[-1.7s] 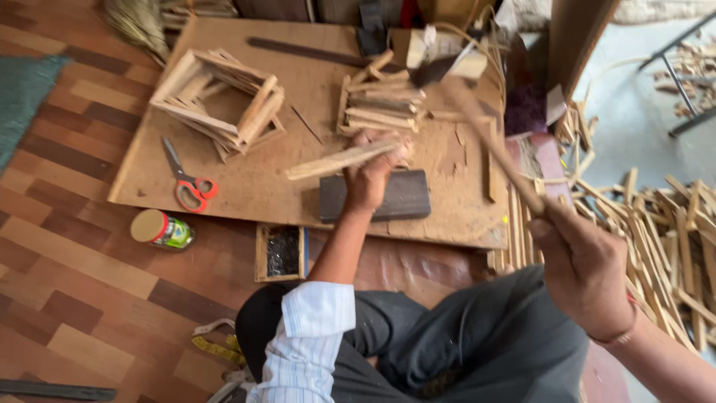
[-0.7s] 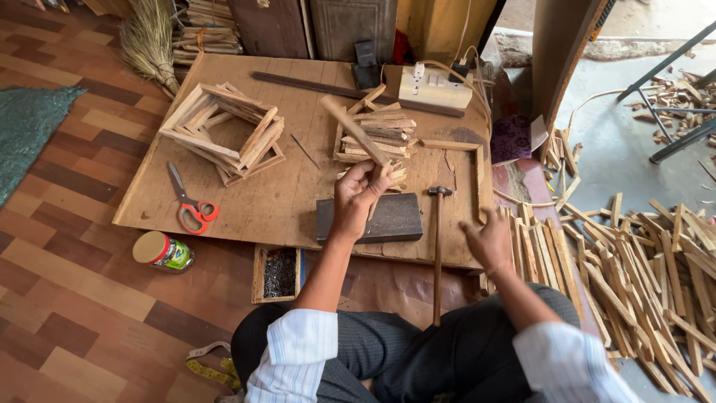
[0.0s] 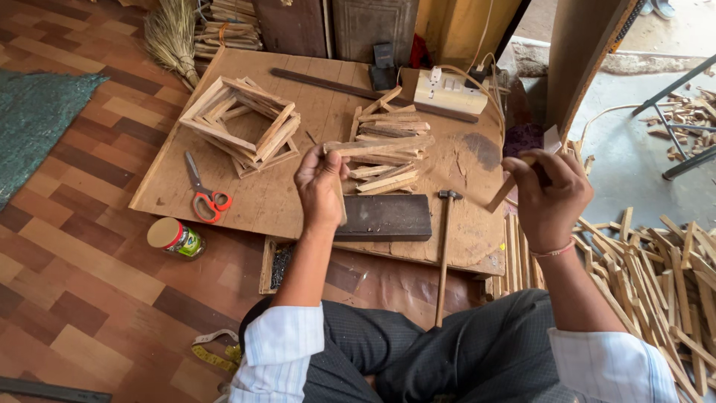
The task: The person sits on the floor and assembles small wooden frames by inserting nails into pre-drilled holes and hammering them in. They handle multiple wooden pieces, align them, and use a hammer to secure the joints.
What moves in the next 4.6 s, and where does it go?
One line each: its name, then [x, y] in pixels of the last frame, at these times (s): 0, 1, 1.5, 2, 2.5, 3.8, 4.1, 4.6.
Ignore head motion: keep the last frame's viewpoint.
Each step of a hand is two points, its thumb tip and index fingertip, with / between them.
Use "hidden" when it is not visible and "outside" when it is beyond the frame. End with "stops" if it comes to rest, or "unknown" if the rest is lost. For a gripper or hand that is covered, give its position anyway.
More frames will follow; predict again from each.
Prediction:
hammer with wooden handle: [444, 255] [444, 255] [444, 255] [444, 255] [443, 252] [451, 194] [452, 193] [468, 225]
L-shaped wooden half frame: [369, 147] [346, 179] [352, 174] [352, 170] [349, 165] [350, 165] [349, 165] [343, 155]
L-shaped wooden half frame: [503, 190] [389, 220] [390, 209] [392, 206] [391, 199] [388, 200] [388, 199] [389, 180]
left hand: [334, 152]/[340, 150] [385, 184]/[386, 173] [394, 182]/[395, 168] [394, 179]/[396, 166] [397, 170]/[391, 164] [400, 167]/[393, 164] [399, 165]/[392, 161] [404, 176]/[402, 175]
right hand: [507, 158]/[519, 157] [393, 194]/[397, 182] [395, 194]/[401, 191] [393, 193]/[397, 183] [438, 256]/[448, 259] [522, 254]/[514, 233] [503, 250]/[504, 232] [474, 261]/[464, 263]

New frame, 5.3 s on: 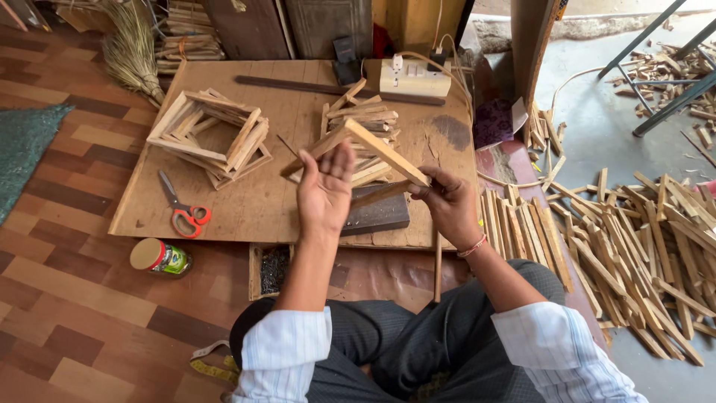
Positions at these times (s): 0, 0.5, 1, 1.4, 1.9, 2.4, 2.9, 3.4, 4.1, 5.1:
hammer with wooden handle: [437, 244] [437, 244] [437, 244] [437, 244] [433, 229] [427, 176] [442, 140] [439, 153] [441, 207] [428, 220]
L-shaped wooden half frame: [375, 195] [309, 203] [306, 207] [305, 209] [302, 211] [300, 220] [300, 221] [299, 221] [305, 216] [188, 156]
L-shaped wooden half frame: [383, 151] [321, 159] [310, 160] [311, 159] [310, 159] [311, 163] [314, 164] [310, 166] [309, 157] [221, 109]
left hand: [319, 150]/[337, 137] [354, 167]/[354, 156] [352, 170]/[351, 156] [352, 168]/[352, 156] [353, 167]/[350, 159] [356, 163]/[353, 159] [360, 162]/[354, 158] [356, 161]/[354, 157] [370, 151]/[365, 150] [248, 145]/[257, 124]
right hand: [409, 189]/[410, 174] [367, 180]/[367, 168] [359, 180]/[359, 169] [360, 179]/[360, 169] [422, 228]/[435, 223] [471, 232]/[467, 217] [479, 217]/[475, 196] [478, 222]/[472, 206] [451, 237]/[446, 241] [431, 245]/[429, 242]

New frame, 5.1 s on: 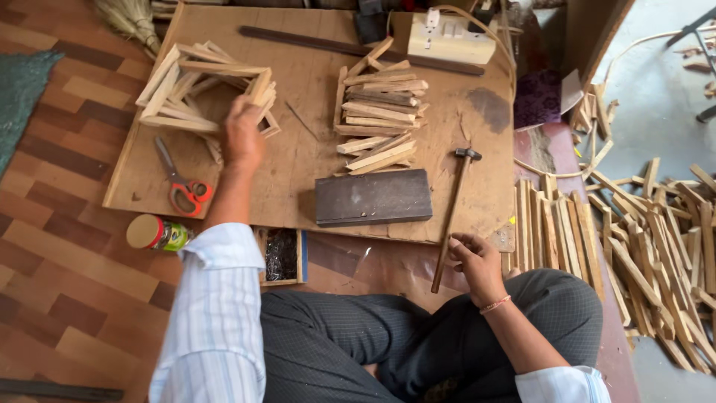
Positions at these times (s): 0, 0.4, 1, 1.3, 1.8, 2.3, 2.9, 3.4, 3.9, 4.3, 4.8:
hammer with wooden handle: [451, 215] [451, 215] [451, 215] [451, 215] [451, 215] [451, 215] [451, 215] [451, 215] [451, 215] [451, 215] [490, 172]
short pale wooden stick: hidden hidden [378, 153] [377, 197] [390, 206] [340, 191] [331, 170] [328, 169] [330, 169] [337, 169] [338, 171]
long greyish wooden stick: hidden hidden hidden hidden [549, 194] [418, 170] [384, 183] [385, 186] stops
left hand: [253, 116]/[263, 91] [306, 136]/[304, 124] [364, 169]/[362, 160] [399, 215]/[398, 207] [396, 220]/[402, 215] [388, 197]/[382, 181] [384, 172]/[384, 157] [382, 174]/[380, 160] [386, 171]/[384, 159] [392, 164]/[390, 160] [391, 163]/[388, 158]
right hand: [453, 240]/[451, 235] [451, 237]/[451, 232] [514, 218]/[523, 222] [516, 222]/[525, 222] [532, 197]/[541, 200] [407, 190]/[403, 177] [384, 186]/[388, 178] [383, 187]/[388, 180] [384, 186]/[391, 181] [433, 230]/[454, 214] [511, 249]/[509, 231]

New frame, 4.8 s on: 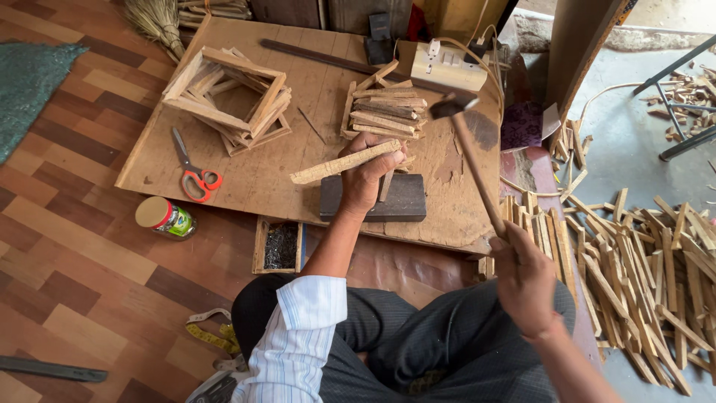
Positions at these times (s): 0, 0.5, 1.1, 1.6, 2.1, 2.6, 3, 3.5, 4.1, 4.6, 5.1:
hammer with wooden handle: [478, 171] [477, 171] [488, 160] [472, 186] [426, 230] stops
short pale wooden stick: [346, 162] [340, 160] [344, 156] [342, 158] [320, 161] [459, 114] [455, 121] stops
long greyish wooden stick: [386, 184] [382, 182] [383, 183] [385, 185] [392, 201] [486, 158] [483, 164] stops
short pale wooden stick: hidden hidden hidden hidden hidden hidden [388, 168] [374, 182] [351, 179] [348, 159] [327, 155]
long brown wooden stick: hidden hidden hidden hidden hidden hidden hidden hidden [434, 169] [400, 178] [375, 181]
left hand: [395, 154]/[391, 151] [390, 153]/[386, 149] [393, 151]/[390, 147] [391, 152]/[389, 148] [375, 145]/[377, 136] [371, 168]/[373, 166] [376, 172]/[372, 169] [381, 203]/[382, 192] [397, 188]/[391, 176] [398, 164]/[394, 152] [374, 161]/[376, 147]
right hand: [493, 240]/[492, 225] [514, 238]/[516, 217] [515, 236]/[515, 215] [503, 248]/[504, 234] [423, 251]/[435, 232] [468, 188]/[478, 195] [502, 210]/[506, 209] [494, 220]/[502, 227] [438, 178]/[436, 168] [394, 178]/[394, 172] [380, 171]/[375, 163]

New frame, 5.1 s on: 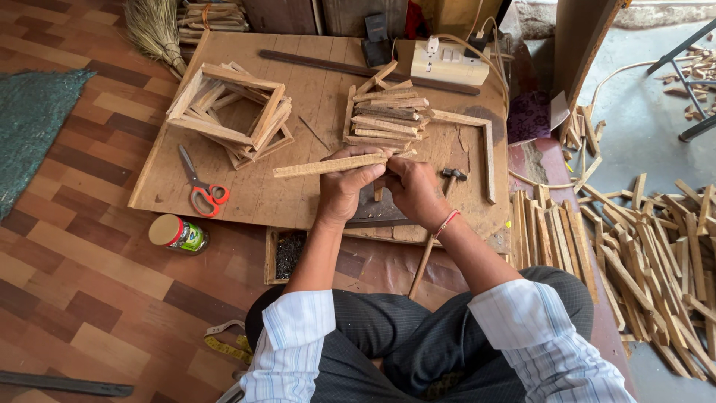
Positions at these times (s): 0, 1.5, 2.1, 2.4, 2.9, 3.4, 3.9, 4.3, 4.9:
hammer with wooden handle: [431, 237] [466, 175] [458, 170] [453, 177] [482, 165] [458, 169] [462, 234] [455, 233] [455, 233]
short pale wooden stick: [459, 119] [459, 119] [459, 119] [459, 119] [459, 119] [459, 119] [459, 119] [459, 119] [439, 156]
short pale wooden stick: [330, 166] [332, 162] [333, 161] [336, 161] [334, 164] [334, 164] [307, 164] [377, 168] [494, 98]
long brown wooden stick: [379, 188] [377, 185] [376, 185] [377, 186] [378, 182] [379, 185] [375, 188] [433, 198] [488, 162]
left hand: [377, 168]/[378, 154] [384, 151]/[379, 148] [385, 151]/[381, 149] [387, 154]/[383, 150] [385, 152]/[380, 147] [384, 152]/[378, 148] [357, 144]/[364, 137] [425, 165]/[427, 165] [474, 213]/[471, 209]
right hand: [384, 177]/[379, 169] [483, 232]/[478, 217] [511, 225]/[507, 204] [521, 227]/[514, 208] [513, 223]/[510, 204] [502, 228]/[506, 209] [463, 248]/[452, 255] [434, 214]/[442, 208] [483, 168]/[486, 169]

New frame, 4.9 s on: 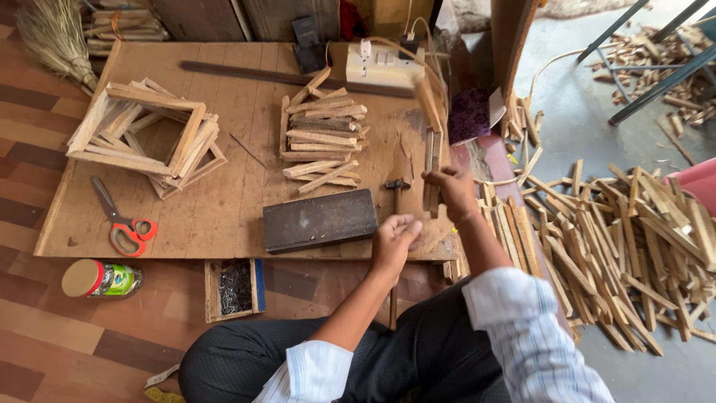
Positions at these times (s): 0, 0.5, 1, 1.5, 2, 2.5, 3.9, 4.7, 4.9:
hammer with wooden handle: [396, 241] [396, 241] [396, 241] [396, 241] [396, 241] [396, 241] [382, 208] [392, 200] [396, 191]
short pale wooden stick: [377, 169] [360, 209] [307, 262] [336, 294] [367, 331] [278, 219] [277, 229] stops
long greyish wooden stick: [436, 162] [417, 232] [340, 304] [350, 326] [364, 357] [318, 222] [308, 214] stops
short pale wooden stick: [427, 103] [432, 144] [419, 256] [378, 258] [319, 261] [281, 183] [259, 183] stops
long brown wooden stick: [428, 168] [449, 220] [367, 227] [369, 275] [284, 301] [236, 217] [219, 226] stops
left hand: [418, 223]/[415, 218] [345, 212]/[342, 203] [305, 236]/[310, 212] [380, 256]/[382, 247] [365, 280]/[377, 273] [329, 197]/[328, 178] [314, 178]/[303, 176] [315, 177]/[309, 173] [317, 178]/[313, 170]
right hand: [423, 174]/[427, 175] [426, 247]/[432, 228] [389, 285]/[401, 272] [371, 258]/[376, 236] [375, 297]/[368, 248] [334, 205]/[331, 197] [443, 257]/[442, 236] [453, 251]/[452, 227] [454, 258]/[450, 238]

